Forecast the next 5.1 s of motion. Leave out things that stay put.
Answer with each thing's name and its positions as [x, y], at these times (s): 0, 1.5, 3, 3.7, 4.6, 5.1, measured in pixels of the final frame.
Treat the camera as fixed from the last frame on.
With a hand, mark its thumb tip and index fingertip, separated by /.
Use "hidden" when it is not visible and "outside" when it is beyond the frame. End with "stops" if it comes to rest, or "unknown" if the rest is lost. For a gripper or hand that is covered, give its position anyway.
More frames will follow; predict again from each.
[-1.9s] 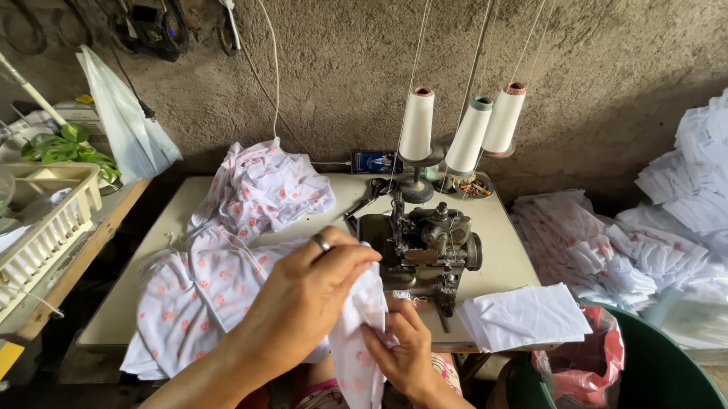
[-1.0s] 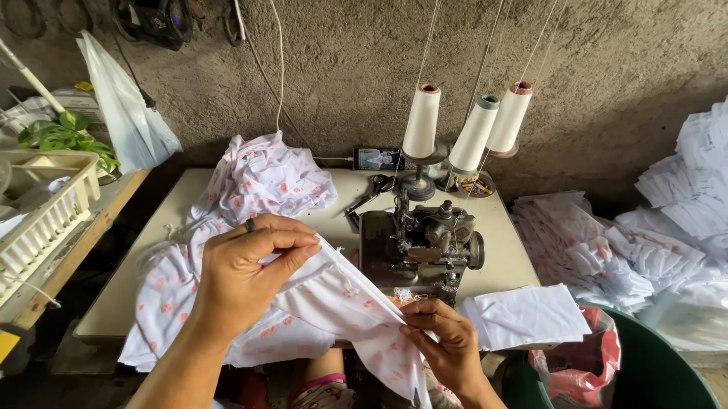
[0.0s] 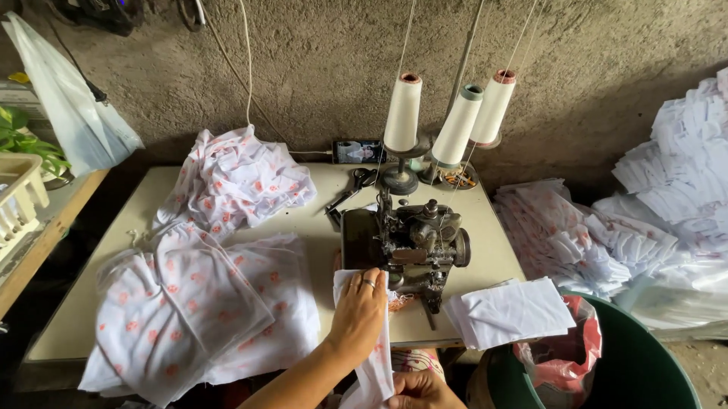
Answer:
white garment piece with orange print: [373, 358] [363, 352] [365, 284] [368, 296] [374, 308] [371, 299]
left hand: [380, 301]/[382, 270] [390, 297]/[391, 276] [407, 348]/[390, 329] [388, 381]/[388, 378] [349, 364]/[338, 375] [421, 383]/[421, 373]
right hand: [388, 399]/[383, 398] [383, 351]/[386, 358] [396, 373]/[388, 363] [410, 370]/[405, 372] [436, 372]/[434, 371] [430, 385]/[436, 392]

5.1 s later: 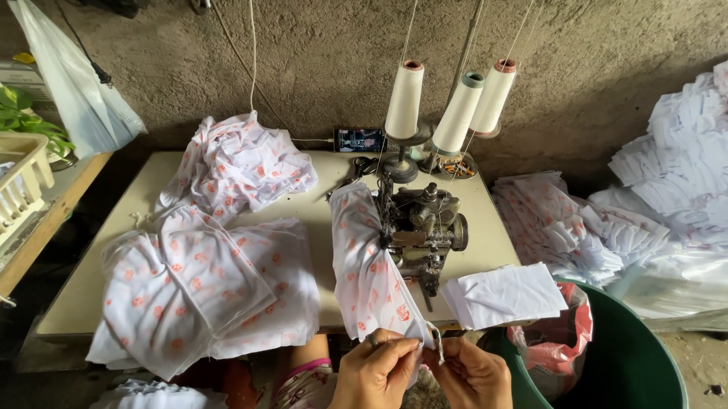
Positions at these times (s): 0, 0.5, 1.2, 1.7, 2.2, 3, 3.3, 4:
white garment piece with orange print: [370, 273] [369, 271] [363, 280] [362, 280] [368, 283] [352, 237] [357, 239] [355, 230]
left hand: [416, 350]/[416, 340] [422, 346]/[432, 358] [311, 222]/[292, 221] [342, 264]/[336, 252] [388, 267]/[385, 249] [390, 276]/[385, 258] [374, 241]/[371, 236] [347, 192]/[351, 200]
right hand: [425, 355]/[430, 360] [433, 350]/[455, 357] [395, 369]/[402, 369] [389, 373]/[393, 369] [399, 371]/[401, 367] [383, 316]/[387, 306] [382, 298]/[394, 299] [380, 268]/[379, 257]

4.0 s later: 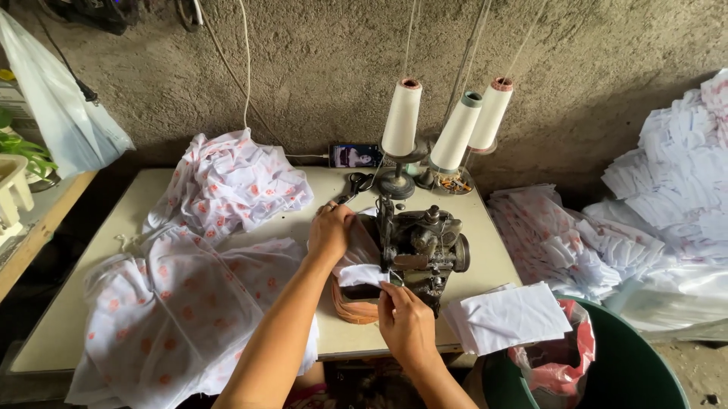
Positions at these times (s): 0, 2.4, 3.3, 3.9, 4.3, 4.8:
white garment piece with orange print: [357, 252] [360, 371] outside [59, 263] [145, 327] [154, 331]
right hand: [385, 293]/[383, 281] [396, 306]/[364, 314] [305, 374]/[291, 309] [173, 187]/[162, 167] [250, 318]/[245, 316] unknown

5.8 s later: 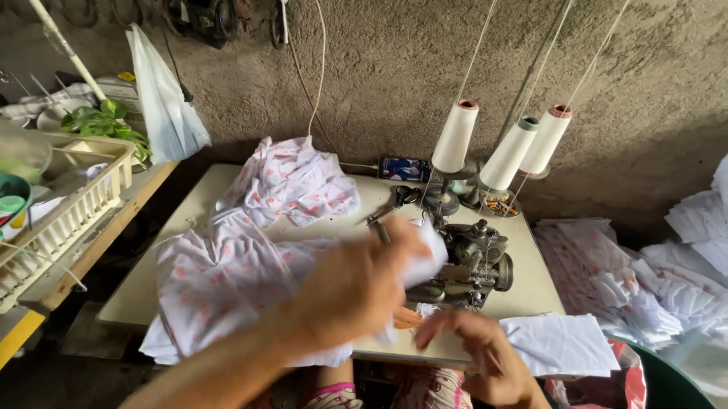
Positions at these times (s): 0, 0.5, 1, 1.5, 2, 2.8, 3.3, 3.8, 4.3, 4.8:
white garment piece with orange print: [404, 267] [410, 371] [389, 359] [431, 331] [396, 366] [375, 333] [379, 330] [386, 326] [397, 343] [405, 357]
left hand: [392, 270]/[412, 230] [367, 342]/[372, 325] [345, 310]/[358, 301] outside [439, 305]/[414, 300] [377, 248]/[386, 243] [372, 248]/[371, 245] [387, 245]/[387, 243] [421, 277]/[418, 272] [410, 318]/[423, 278]
right hand: [459, 380]/[425, 348] [449, 348]/[443, 332] [473, 317]/[471, 317] [438, 290]/[432, 297] [451, 296]/[446, 301] [400, 345]/[407, 339] [411, 349]/[414, 347] [412, 366]/[420, 372] [401, 395]/[406, 398] [414, 404]/[415, 404]

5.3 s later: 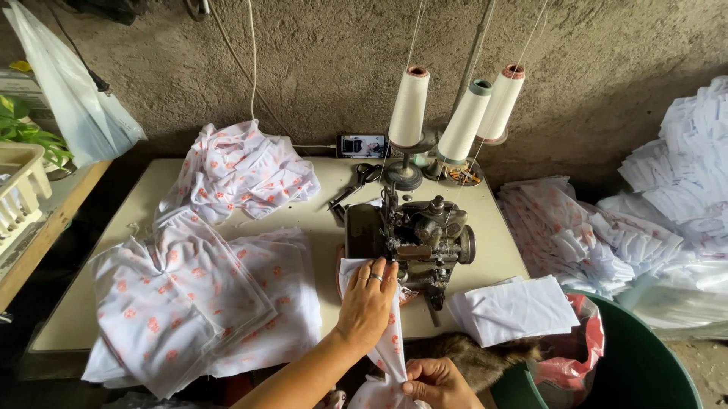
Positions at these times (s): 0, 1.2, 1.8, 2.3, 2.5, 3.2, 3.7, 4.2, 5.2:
white garment piece with orange print: [384, 347] [369, 315] [373, 295] [374, 283] [375, 290] [368, 289] [370, 300] stops
left hand: [387, 289]/[393, 262] [396, 289]/[394, 273] [392, 277]/[376, 240] [387, 290]/[341, 262] [371, 348]/[362, 327] [410, 384]/[397, 378] [394, 368]/[368, 337] [393, 361]/[383, 353] [424, 400]/[436, 390]
right hand: [403, 383]/[403, 386] [392, 319]/[394, 327] [394, 296]/[392, 307] [388, 354]/[387, 342] [401, 368]/[397, 358] [419, 357]/[413, 360] [413, 383]/[416, 383] [421, 383]/[420, 385] [434, 392]/[430, 387]

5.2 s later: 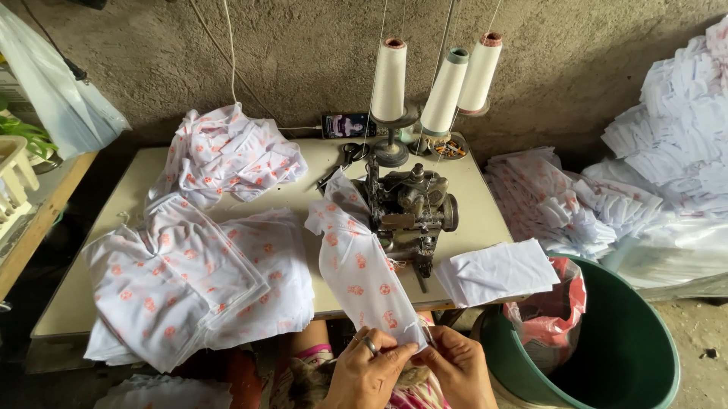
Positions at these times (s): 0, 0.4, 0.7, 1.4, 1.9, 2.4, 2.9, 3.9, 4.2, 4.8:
white garment piece with orange print: [356, 264] [355, 261] [363, 266] [361, 266] [367, 271] [368, 267] [351, 246] [340, 218] [339, 219] [346, 216]
left hand: [406, 352]/[416, 341] [407, 358]/[418, 344] [396, 367]/[393, 369] [365, 253]/[366, 243] [379, 250]/[378, 234] [382, 247]/[378, 234] [375, 252]/[375, 237] [375, 251]/[377, 236] [361, 217]/[353, 200] [346, 193]/[345, 194]
right hand: [417, 347]/[414, 343] [421, 348]/[416, 352] [432, 336]/[432, 338] [400, 351]/[395, 346] [439, 341]/[445, 345] [423, 342]/[432, 342] [379, 327]/[378, 320] [376, 275]/[388, 277] [372, 260]/[369, 251] [372, 254]/[374, 235]

